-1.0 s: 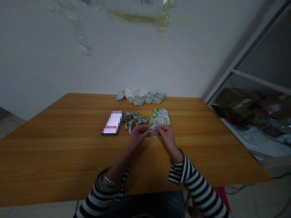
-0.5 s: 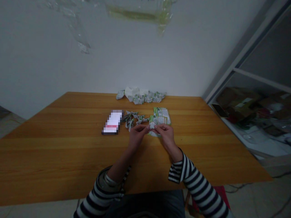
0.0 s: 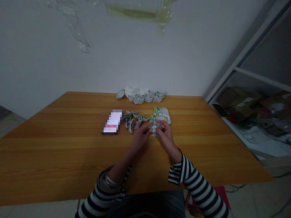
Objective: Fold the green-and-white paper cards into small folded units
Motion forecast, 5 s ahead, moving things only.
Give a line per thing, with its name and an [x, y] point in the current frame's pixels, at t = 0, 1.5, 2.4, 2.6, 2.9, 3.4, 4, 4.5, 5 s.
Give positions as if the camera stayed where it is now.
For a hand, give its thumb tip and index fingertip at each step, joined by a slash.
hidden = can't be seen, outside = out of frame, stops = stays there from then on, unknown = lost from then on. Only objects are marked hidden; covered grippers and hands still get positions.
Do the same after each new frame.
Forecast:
small folded green-and-white paper unit: [154, 127] [150, 130] [151, 129] [149, 131] [150, 130] [151, 130] [148, 128] [148, 129] [152, 129]
right hand: [155, 129]/[157, 123] [150, 133]/[147, 125] [149, 131]/[149, 127] [149, 131]/[147, 128] [150, 130]/[148, 127] [153, 127]/[151, 128] [148, 134]/[151, 130] [150, 133]/[148, 129] [152, 132]/[152, 129]

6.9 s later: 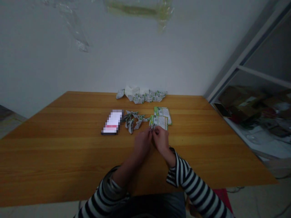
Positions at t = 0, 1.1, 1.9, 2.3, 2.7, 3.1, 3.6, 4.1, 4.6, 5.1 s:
small folded green-and-white paper unit: [153, 128] [155, 128] [154, 128] [154, 128] [153, 131] [144, 123] [142, 129] stops
green-and-white printed paper card: [159, 124] [159, 124] [159, 124] [159, 124] [159, 124] [159, 124] [157, 126] [157, 129] [148, 134] [141, 133]
right hand: [153, 130]/[152, 133] [155, 126]/[153, 125] [156, 128]/[155, 126] [154, 128]/[153, 127] [155, 127]/[153, 129] [158, 125]/[156, 119] [152, 140]/[150, 130] [154, 135]/[152, 129] [144, 147]/[142, 135] [152, 135]/[146, 131]

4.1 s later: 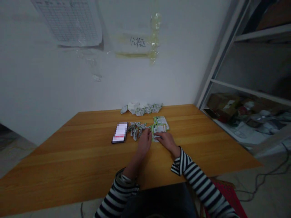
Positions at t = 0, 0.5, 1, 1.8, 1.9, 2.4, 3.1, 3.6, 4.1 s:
green-and-white printed paper card: [158, 133] [151, 136] [145, 136] [145, 130] [145, 130] [145, 130] [144, 130] [148, 142] [146, 137]
left hand: [151, 133]/[152, 129] [149, 130]/[150, 129] [145, 135]/[146, 129] [142, 135]/[144, 134] [141, 135]/[144, 135] [141, 134]/[144, 135] [141, 134]/[144, 136] [147, 140]/[148, 146] [145, 137]/[146, 141]
right hand: [156, 138]/[155, 134] [149, 147]/[147, 137] [155, 137]/[150, 134] [151, 136]/[156, 140] [151, 137]/[156, 141] [151, 137]/[157, 141] [152, 136]/[154, 139] [149, 143]/[154, 148] [151, 137]/[154, 144]

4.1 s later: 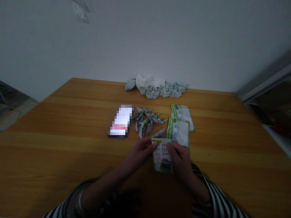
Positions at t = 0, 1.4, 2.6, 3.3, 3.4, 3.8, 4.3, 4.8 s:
green-and-white printed paper card: [163, 156] [162, 142] [162, 138] [160, 139] [160, 139] [160, 141] [162, 145] [164, 148]
left hand: [158, 144]/[158, 148] [155, 142]/[157, 148] [154, 145]/[157, 139] [156, 139]/[151, 134] [156, 139]/[150, 130] [153, 139]/[155, 134] [156, 143]/[158, 137] [160, 147]/[156, 146]
right hand: [167, 145]/[169, 157] [169, 141]/[165, 136] [170, 145]/[167, 144] [166, 143]/[166, 151] [166, 143]/[166, 151] [165, 144]/[167, 153] [164, 145]/[166, 138] [169, 144]/[170, 153]

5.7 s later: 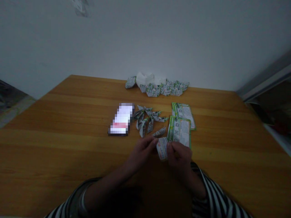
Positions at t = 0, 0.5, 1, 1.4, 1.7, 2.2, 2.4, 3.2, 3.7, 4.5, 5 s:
green-and-white printed paper card: [163, 148] [159, 145] [158, 140] [160, 142] [156, 148] [157, 140] [158, 139] [158, 139] [158, 139] [158, 139] [156, 141]
left hand: [159, 140]/[158, 144] [158, 140]/[157, 145] [153, 138]/[156, 141] [157, 139]/[158, 135] [153, 136]/[153, 130] [160, 146]/[159, 139] [160, 146]/[160, 138] [159, 140]/[156, 144] [159, 140]/[157, 145] [158, 139]/[154, 145] [157, 138]/[154, 143]
right hand: [168, 145]/[169, 156] [164, 145]/[169, 157] [169, 139]/[164, 140] [165, 143]/[160, 136] [161, 155]/[158, 144] [165, 141]/[164, 140] [165, 142]/[165, 140] [164, 141]/[162, 139] [165, 141]/[162, 144] [164, 143]/[165, 146] [164, 144]/[165, 150]

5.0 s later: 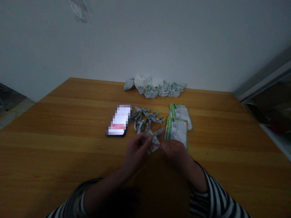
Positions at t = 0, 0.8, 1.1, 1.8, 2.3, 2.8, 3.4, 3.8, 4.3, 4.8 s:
left hand: [153, 138]/[151, 144] [155, 141]/[154, 144] [154, 139]/[154, 142] [153, 138]/[153, 140] [152, 138]/[152, 142] [152, 138]/[151, 141] [153, 138]/[151, 128] [155, 141]/[154, 135] [156, 142]/[156, 133] [152, 138]/[154, 133]
right hand: [161, 144]/[162, 151] [161, 150]/[165, 160] [162, 150]/[167, 156] [156, 149]/[163, 157] [159, 145]/[160, 156] [157, 147]/[161, 157] [159, 146]/[165, 155] [158, 147]/[164, 156] [160, 143]/[164, 153] [158, 145]/[163, 155]

